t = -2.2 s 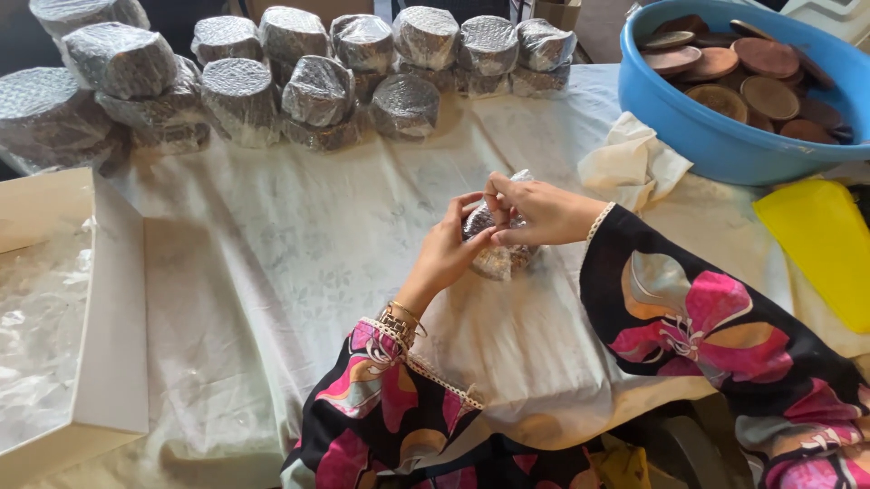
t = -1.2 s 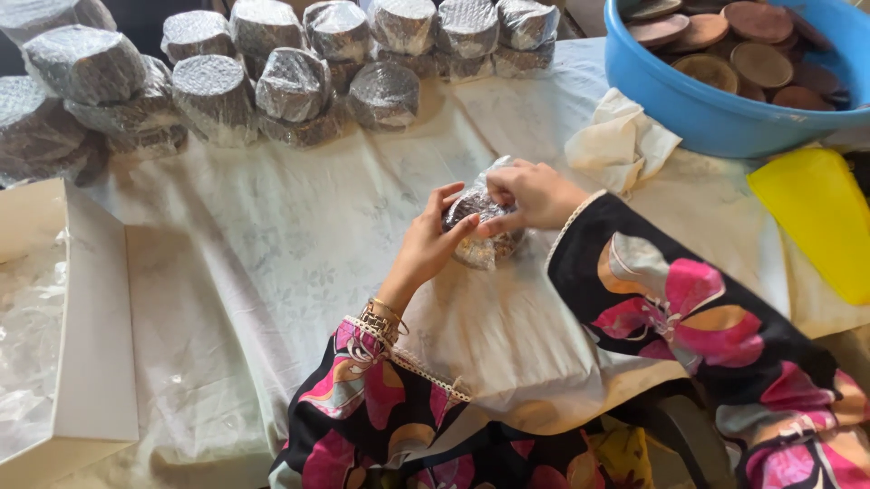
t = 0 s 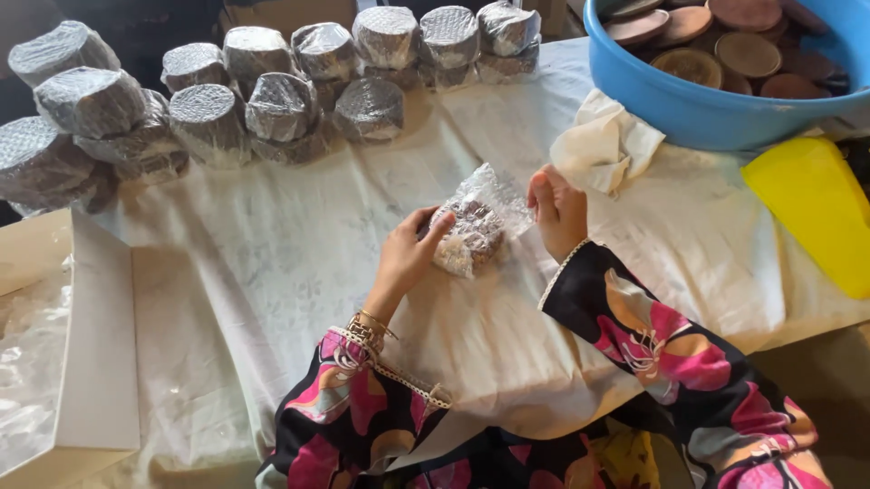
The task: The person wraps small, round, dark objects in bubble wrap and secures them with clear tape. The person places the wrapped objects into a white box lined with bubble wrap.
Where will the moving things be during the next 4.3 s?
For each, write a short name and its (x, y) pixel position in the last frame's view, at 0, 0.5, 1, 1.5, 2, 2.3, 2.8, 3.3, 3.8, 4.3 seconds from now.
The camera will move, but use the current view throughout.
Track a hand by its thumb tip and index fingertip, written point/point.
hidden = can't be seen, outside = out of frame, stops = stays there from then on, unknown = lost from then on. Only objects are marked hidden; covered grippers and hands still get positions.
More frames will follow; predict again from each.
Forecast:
bubble-wrapped stack of brown discs: (472, 232) (465, 235) (458, 210) (464, 225) (466, 226) (463, 230) (474, 237) (471, 234) stops
left hand: (442, 212)/(438, 210) (447, 225)/(420, 195) (454, 229)/(413, 181) (468, 226)/(457, 189) (454, 240)/(451, 191) (461, 222)/(453, 194) (479, 235)/(478, 206) (462, 228)/(430, 163) (465, 235)/(466, 195) (451, 221)/(458, 202)
right hand: (538, 173)/(532, 202) (533, 170)/(524, 190) (492, 211)/(486, 182) (491, 215)/(484, 201) (486, 213)/(493, 204) (485, 222)/(478, 209) (482, 223)/(486, 180) (494, 207)/(492, 203) (488, 209)/(486, 204) (482, 212)/(473, 211)

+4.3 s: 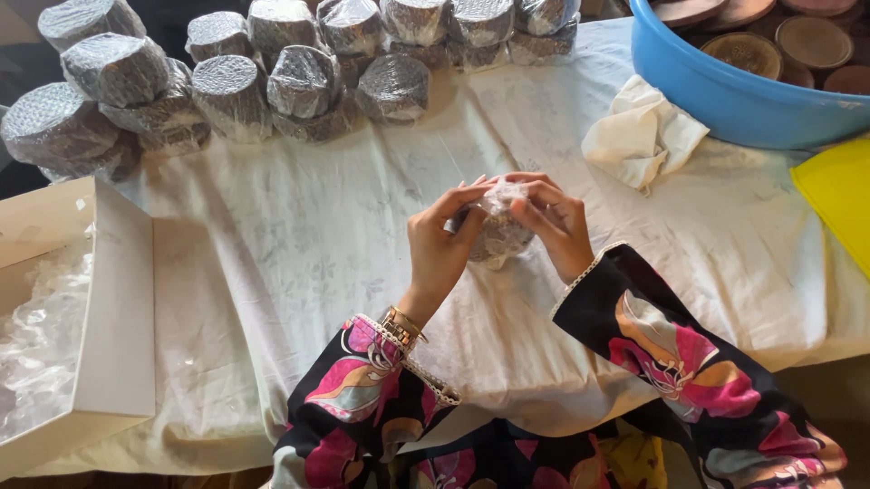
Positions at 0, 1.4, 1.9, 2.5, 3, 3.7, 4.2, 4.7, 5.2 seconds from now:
bubble-wrapped stack of brown discs: (498, 224) (496, 217) (493, 214) (501, 210) (489, 215) (487, 213) stops
left hand: (482, 210)/(491, 190) (479, 204)/(495, 181) (472, 209)/(495, 194) (479, 210)/(479, 169) (486, 202)/(486, 180) (494, 212)/(482, 167) (496, 212)/(480, 165) (487, 207)/(474, 160) (489, 204)/(475, 174)
right hand: (516, 202)/(506, 200) (519, 199)/(504, 178) (513, 207)/(506, 197) (502, 204)/(507, 192) (501, 206)/(504, 190) (506, 209)/(500, 199) (496, 216)/(496, 195) (499, 203)/(498, 177) (495, 207)/(503, 203)

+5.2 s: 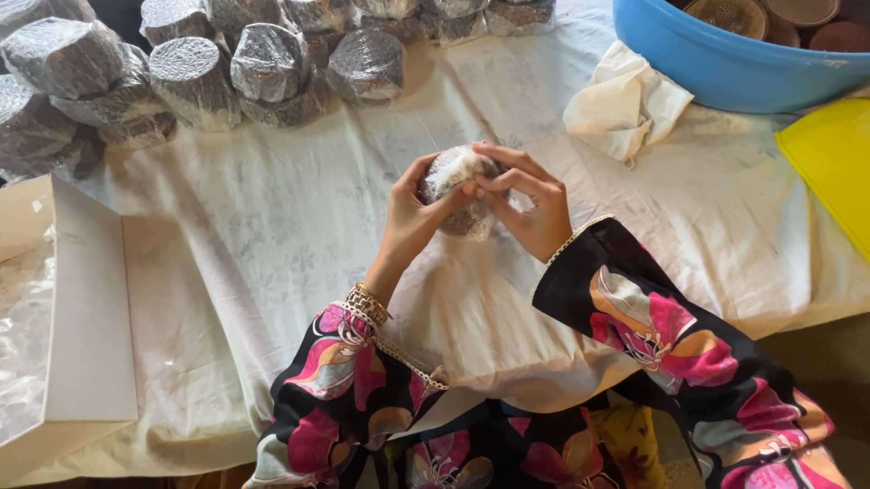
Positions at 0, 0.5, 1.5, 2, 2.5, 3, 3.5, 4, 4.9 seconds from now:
left hand: (469, 186)/(454, 156) (460, 177)/(447, 153) (468, 187)/(445, 161) (461, 186)/(444, 162) (456, 191)/(447, 150) (458, 184)/(439, 146) (456, 178)/(436, 154) (455, 176)/(439, 162) (461, 186)/(439, 172)
right hand: (475, 190)/(483, 185) (475, 204)/(468, 183) (504, 183)/(501, 165) (475, 211)/(469, 175) (471, 217)/(468, 181) (473, 223)/(466, 183) (470, 228)/(463, 185) (485, 225)/(484, 174) outside

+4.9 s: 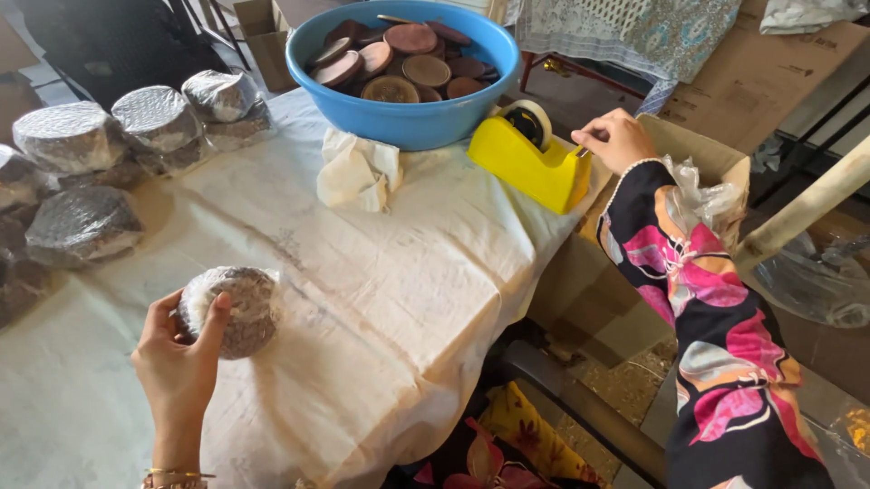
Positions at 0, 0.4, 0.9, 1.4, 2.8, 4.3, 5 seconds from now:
bubble-wrapped stack of brown discs: (230, 311) (232, 314) (232, 313) (231, 314) (222, 314) (201, 331) (197, 325)
strip of clear tape: hidden hidden (564, 137) (583, 154) (589, 163) (322, 268) (190, 309)
left hand: (221, 297)/(192, 295) (224, 299)/(195, 296) (222, 300)/(195, 295) (223, 302)/(196, 297) (211, 301)/(186, 295) (177, 317)/(158, 312) (173, 307)/(167, 305)
right hand: (574, 136)/(584, 134) (569, 140)/(576, 140) (576, 138)/(580, 133) (597, 153)/(608, 147) (595, 164)/(613, 159) (328, 272)/(334, 247) (195, 308)/(213, 285)

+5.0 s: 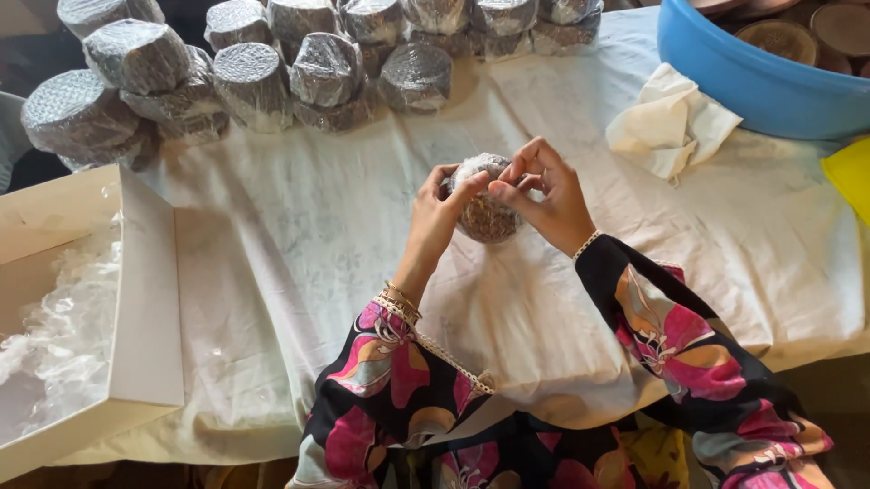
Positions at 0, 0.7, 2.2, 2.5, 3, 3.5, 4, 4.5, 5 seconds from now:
bubble-wrapped stack of brown discs: (485, 198) (485, 200) (489, 200) (484, 201) (473, 180) (499, 165) (496, 174) (494, 186) (486, 200)
left hand: (479, 175)/(469, 171) (484, 178)/(470, 172) (486, 178)/(476, 170) (484, 180)/(473, 171) (512, 215)/(505, 169) (550, 243)/(508, 150) (482, 191)/(457, 171) (515, 242)/(466, 148) (513, 259)/(463, 156)
right hand: (495, 185)/(516, 173) (495, 187)/(519, 178) (517, 176)/(513, 142) (522, 177)/(511, 138) (546, 151)/(510, 175) (542, 165)/(531, 156) (544, 171)/(524, 153) (527, 177)/(511, 164) (521, 189)/(507, 176)

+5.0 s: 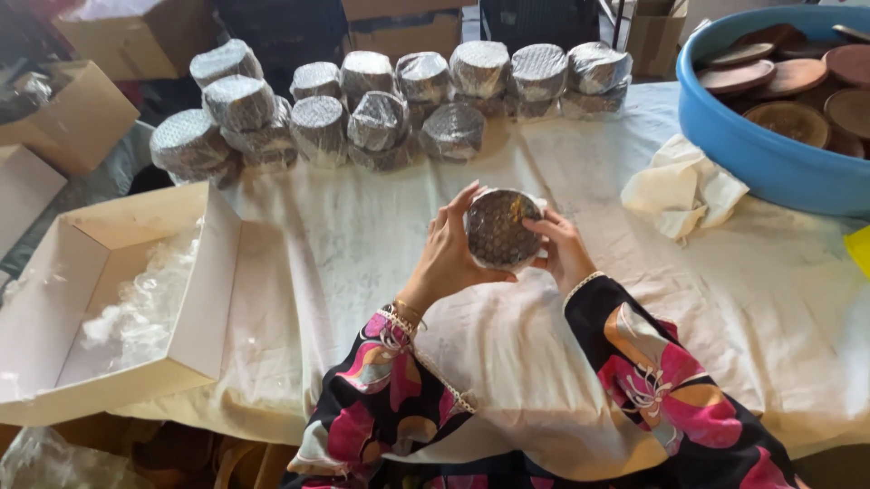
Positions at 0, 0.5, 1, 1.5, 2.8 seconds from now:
bubble-wrapped stack of brown discs: (504, 228) (471, 100) (465, 87) stops
crumpled white cloth: (682, 189) (682, 189) (682, 189) (682, 189) (502, 189)
left hand: (512, 280)/(471, 183) (512, 126)/(445, 76) (501, 98)/(456, 68) (523, 140)/(521, 134) (472, 183)/(467, 172)
right hand: (530, 219)/(521, 206) (556, 198)/(541, 196) (550, 189)/(530, 195) (605, 170)/(635, 131) (543, 202)/(547, 195)

